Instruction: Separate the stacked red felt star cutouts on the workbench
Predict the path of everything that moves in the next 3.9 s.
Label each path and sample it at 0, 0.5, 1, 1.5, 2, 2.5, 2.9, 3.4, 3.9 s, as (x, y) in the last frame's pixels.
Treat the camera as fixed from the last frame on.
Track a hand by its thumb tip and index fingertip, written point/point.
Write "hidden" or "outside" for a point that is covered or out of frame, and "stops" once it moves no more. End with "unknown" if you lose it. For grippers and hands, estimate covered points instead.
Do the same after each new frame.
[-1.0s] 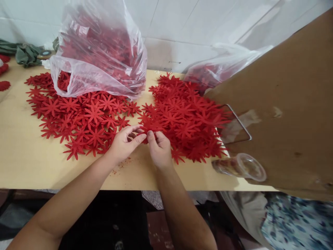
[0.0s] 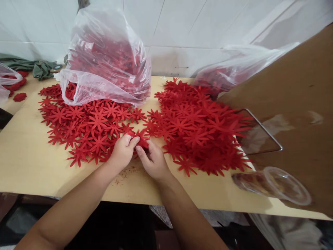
stack of red felt star cutouts: (140, 139) (140, 138) (140, 141) (139, 139) (140, 140) (140, 143) (144, 150) (148, 146) (150, 147)
left hand: (138, 138)/(136, 144) (141, 138)/(142, 146) (142, 140)/(142, 141) (140, 137)/(142, 143) (141, 139)/(141, 140) (138, 136)/(136, 143) (144, 140)/(141, 153) (145, 145)/(144, 145) (144, 143)/(143, 143)
right hand: (137, 148)/(135, 145) (142, 146)/(142, 149) (139, 147)/(139, 143) (138, 148)/(138, 142) (143, 146)/(140, 147) (151, 143)/(149, 152) (144, 147)/(143, 149) (147, 146)/(146, 141) (151, 142)/(148, 142)

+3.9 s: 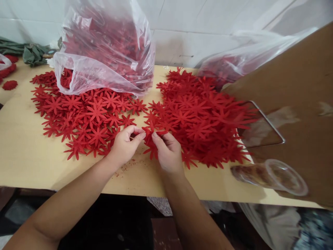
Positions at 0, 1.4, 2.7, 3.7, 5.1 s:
stack of red felt star cutouts: (151, 139) (153, 171) (133, 167) (136, 171) (159, 165)
left hand: (145, 135)/(144, 136) (150, 157)/(143, 159) (124, 164)/(126, 161) (122, 164)/(124, 161) (155, 158)/(152, 156)
right hand: (152, 134)/(149, 134) (154, 168)/(143, 166) (147, 156)/(148, 158) (156, 155)/(155, 160) (158, 166)/(154, 162)

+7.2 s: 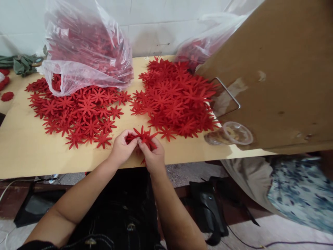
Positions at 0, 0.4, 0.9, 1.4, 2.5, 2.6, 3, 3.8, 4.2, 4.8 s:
stack of red felt star cutouts: (143, 138) (143, 137) (140, 138) (140, 142) (137, 138) (136, 138) (132, 137) (190, 88) (192, 79) hidden
left hand: (140, 139)/(137, 137) (140, 140)/(138, 139) (138, 139)/(136, 139) (141, 141)/(139, 135) (129, 132)/(127, 132) (129, 132)/(127, 131) (130, 133)/(132, 130) (132, 132)/(140, 131) (138, 135)/(143, 136) (139, 138)/(142, 138)
right hand: (140, 141)/(141, 138) (144, 136)/(143, 142) (141, 136)/(142, 140) (141, 137)/(139, 137) (141, 138)/(145, 139) (140, 138)/(143, 138) (127, 141)/(131, 126) (177, 89)/(177, 89) (180, 80)/(195, 59) (139, 110)/(139, 108)

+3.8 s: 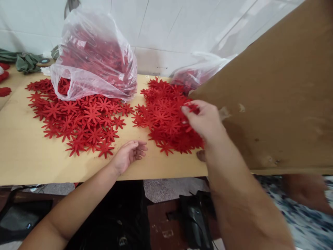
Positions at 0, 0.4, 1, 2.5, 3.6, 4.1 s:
stack of red felt star cutouts: (191, 110) (192, 102) hidden hidden hidden hidden
stack of red felt star cutouts: (142, 116) (142, 116) (141, 115) (130, 117) (138, 131) (141, 136)
left hand: (138, 144)/(145, 144) (144, 148)/(147, 149) (144, 150)/(147, 151) (128, 136)/(138, 138) (119, 129)/(125, 118) (137, 136)/(145, 127)
right hand: (180, 109)/(180, 109) (182, 101)/(195, 86) (142, 122)/(142, 121) (134, 113)/(134, 112) (139, 151)/(131, 130) (151, 123)/(140, 115)

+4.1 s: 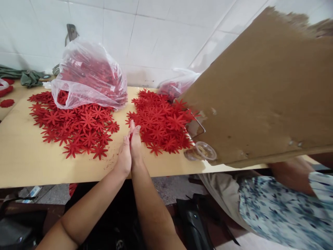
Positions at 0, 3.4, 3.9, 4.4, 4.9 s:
left hand: (126, 137)/(134, 130) (149, 128)/(141, 120) unknown

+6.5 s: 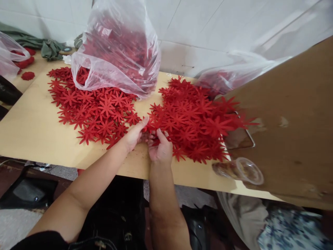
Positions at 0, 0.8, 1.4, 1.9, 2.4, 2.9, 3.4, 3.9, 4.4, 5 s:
stack of red felt star cutouts: (152, 129) (155, 129) (159, 135) (163, 136) (163, 135) (165, 135) (166, 136) (166, 135) (165, 135) (163, 133)
left hand: (149, 118)/(156, 126) (154, 128)/(154, 132) (161, 131)/(161, 135) (161, 135)/(161, 135) (162, 135)/(161, 136) (163, 135)/(163, 135) (164, 134)/(163, 135) (163, 133)/(163, 134) (163, 133)/(162, 134) (162, 130)/(161, 131)

